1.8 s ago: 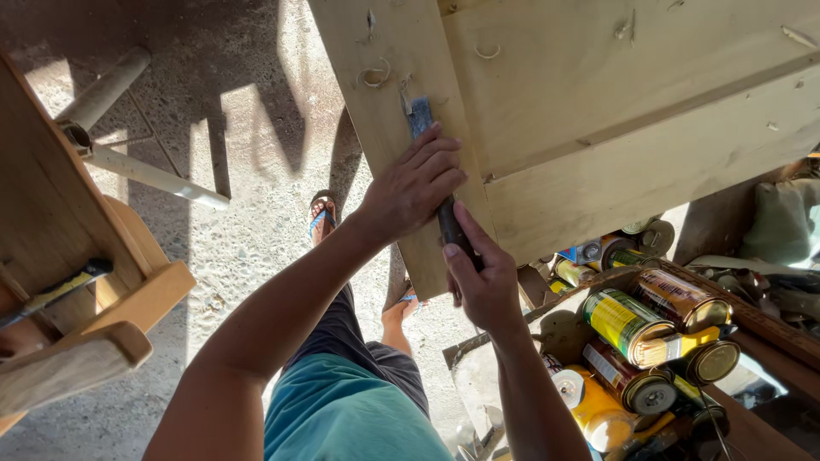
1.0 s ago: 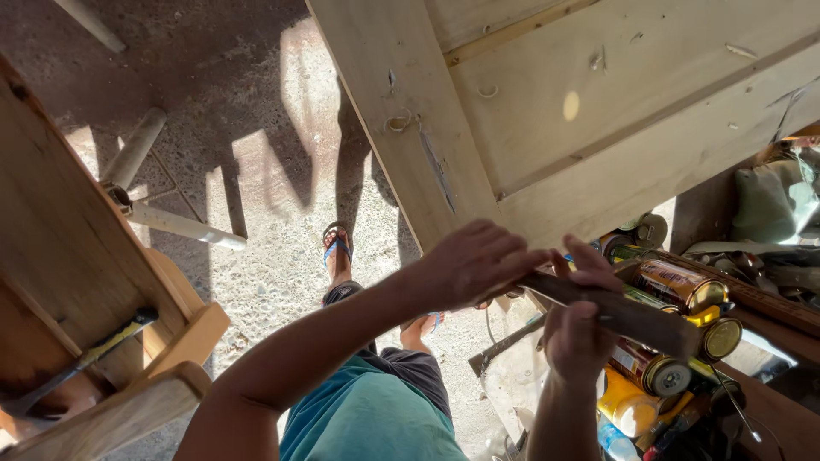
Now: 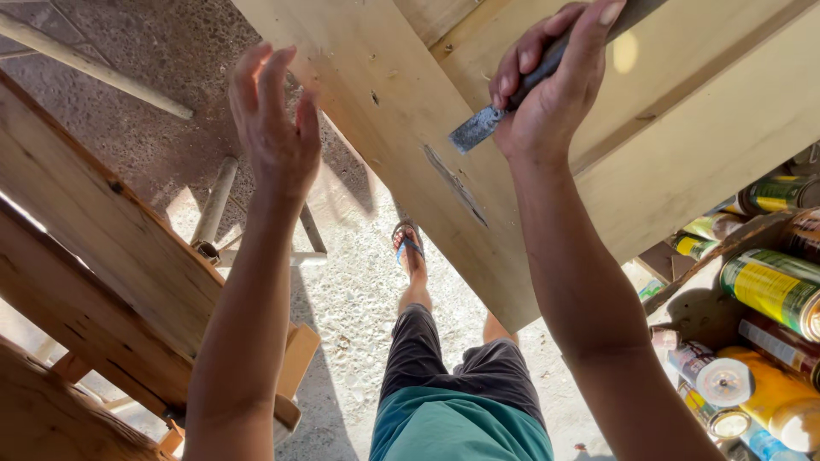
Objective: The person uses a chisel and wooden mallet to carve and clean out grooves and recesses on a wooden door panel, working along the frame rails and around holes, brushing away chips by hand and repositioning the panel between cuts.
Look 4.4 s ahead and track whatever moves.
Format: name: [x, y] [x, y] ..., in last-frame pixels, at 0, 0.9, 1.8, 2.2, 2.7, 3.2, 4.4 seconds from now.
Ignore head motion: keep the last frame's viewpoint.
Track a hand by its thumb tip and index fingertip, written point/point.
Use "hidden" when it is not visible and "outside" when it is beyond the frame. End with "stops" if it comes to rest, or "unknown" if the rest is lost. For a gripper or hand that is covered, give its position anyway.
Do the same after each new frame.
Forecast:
wooden-handled wide chisel: [564, 54] [457, 38] [333, 287] [305, 269] [336, 257] [339, 255] [360, 278]
left hand: [307, 78]/[302, 62] [342, 119]/[345, 96] [400, 219]/[402, 192] [396, 203]/[413, 191] [399, 178]/[407, 170] [396, 183]/[408, 173] [407, 197]/[419, 182]
right hand: [620, 18]/[560, 33] [437, 7]/[453, 55] [374, 280]/[363, 263] [301, 244]/[265, 241] [310, 221]/[347, 232] [307, 214]/[341, 233] [336, 239]/[368, 248]

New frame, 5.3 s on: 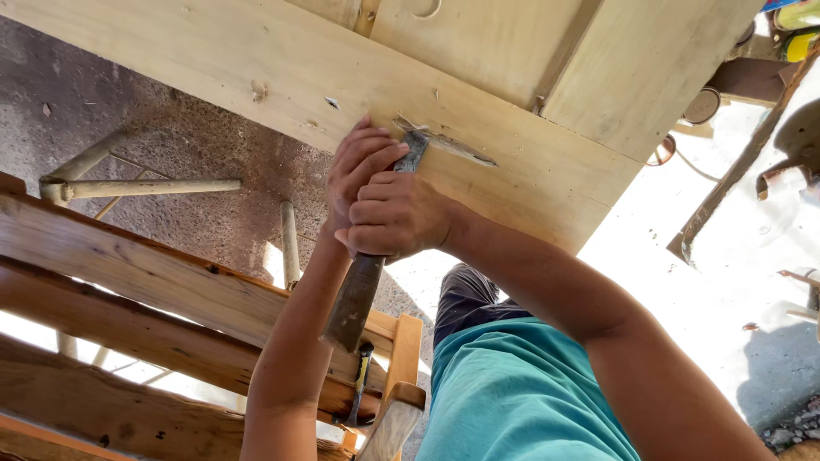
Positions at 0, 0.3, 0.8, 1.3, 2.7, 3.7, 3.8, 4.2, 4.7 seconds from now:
wooden-handled wide chisel: [374, 246] [427, 299] [407, 270] [361, 239] [788, 142] outside outside outside outside
left hand: [404, 160]/[405, 141] [411, 145]/[405, 119] [381, 143]/[386, 134] [383, 167]/[391, 141] [420, 113]/[411, 105] [415, 117]/[409, 121] [418, 114]/[411, 117] [417, 117]/[411, 119] [610, 210]/[602, 165]
right hand: [343, 241]/[356, 236] [397, 300]/[402, 297] [361, 264]/[390, 265] [327, 234]/[350, 234] [718, 156]/[751, 150] [376, 0]/outside outside outside outside

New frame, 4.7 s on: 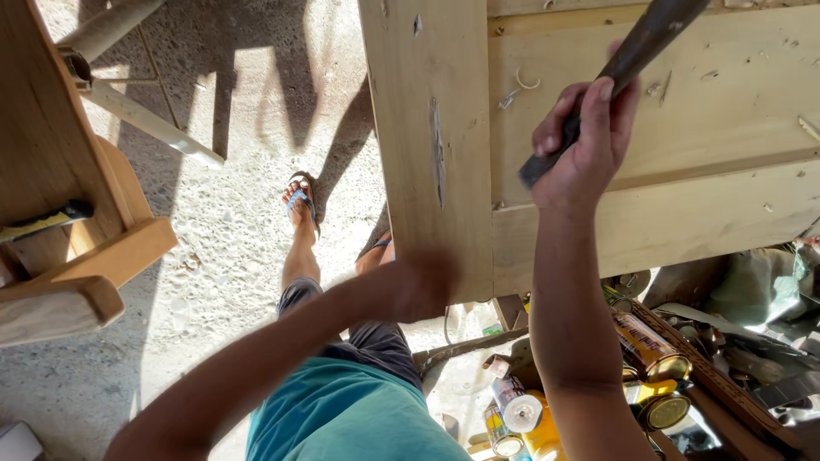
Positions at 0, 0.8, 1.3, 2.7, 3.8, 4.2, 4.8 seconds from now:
wooden-handled wide chisel: [612, 79] [498, 71] [603, 129] [547, 162] [457, 267] [461, 280] [443, 258]
left hand: [450, 303]/[477, 275] [402, 219]/[381, 182] [407, 225]/[385, 187] [388, 203]/[374, 166] [458, 250]/[483, 236] [457, 260]/[482, 247] [444, 255]/[460, 235]
right hand: [617, 88]/[623, 58] [525, 66]/[484, 72] [640, 128]/[599, 108] [595, 167]/[573, 143] [460, 308]/[467, 261] [474, 311]/[467, 266] [454, 290]/[453, 248]

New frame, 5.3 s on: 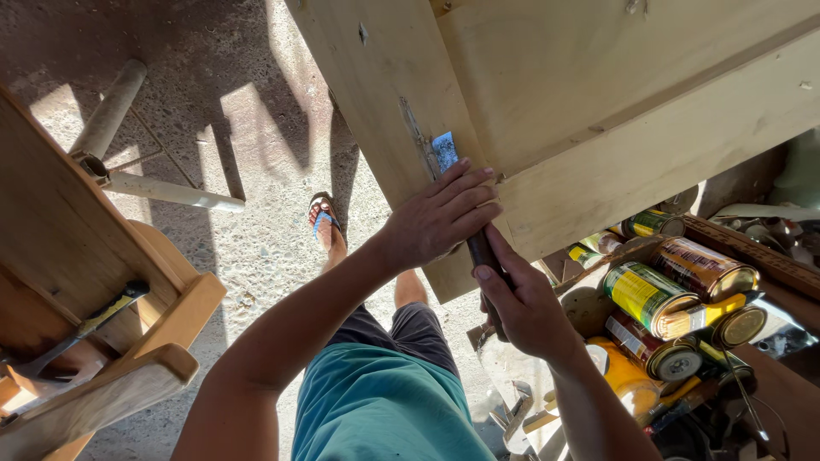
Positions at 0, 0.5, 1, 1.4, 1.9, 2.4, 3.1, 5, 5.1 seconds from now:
wooden-handled wide chisel: [477, 241] [530, 141] [524, 176] [612, 265] [485, 329] [460, 385] [264, 152] outside outside
left hand: [475, 231]/[498, 204] [471, 259]/[481, 243] [451, 268]/[447, 261] [470, 323]/[498, 292] [348, 129]/[354, 95] outside [272, 170]/[260, 158] outside outside
right hand: [484, 274]/[488, 225] [548, 163]/[523, 128] [503, 190]/[541, 186] [609, 301]/[625, 252] [469, 355]/[488, 320] [437, 399]/[466, 378] [411, 282]/[454, 262] unknown

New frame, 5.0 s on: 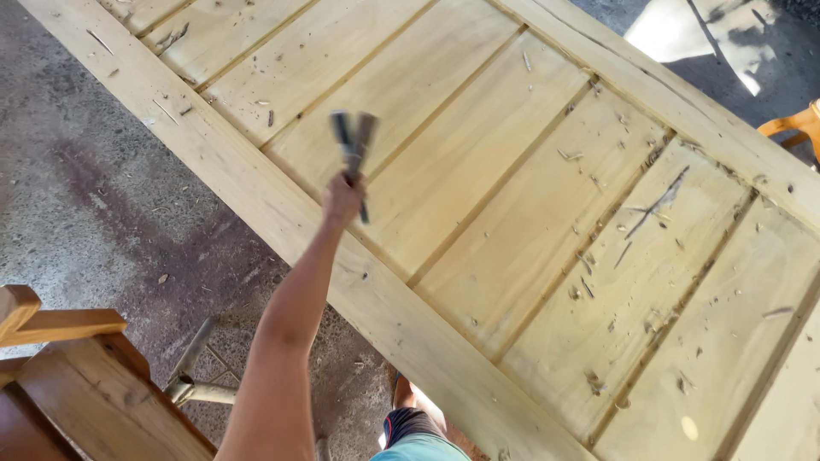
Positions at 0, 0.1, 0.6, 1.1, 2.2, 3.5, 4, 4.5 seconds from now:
wooden-handled wide chisel: [357, 160] [420, 214] outside outside outside outside outside outside
black-handled chisel: [348, 156] [424, 214] outside outside outside hidden hidden outside
left hand: [365, 180]/[365, 177] [424, 237]/[422, 238] outside outside outside outside outside outside

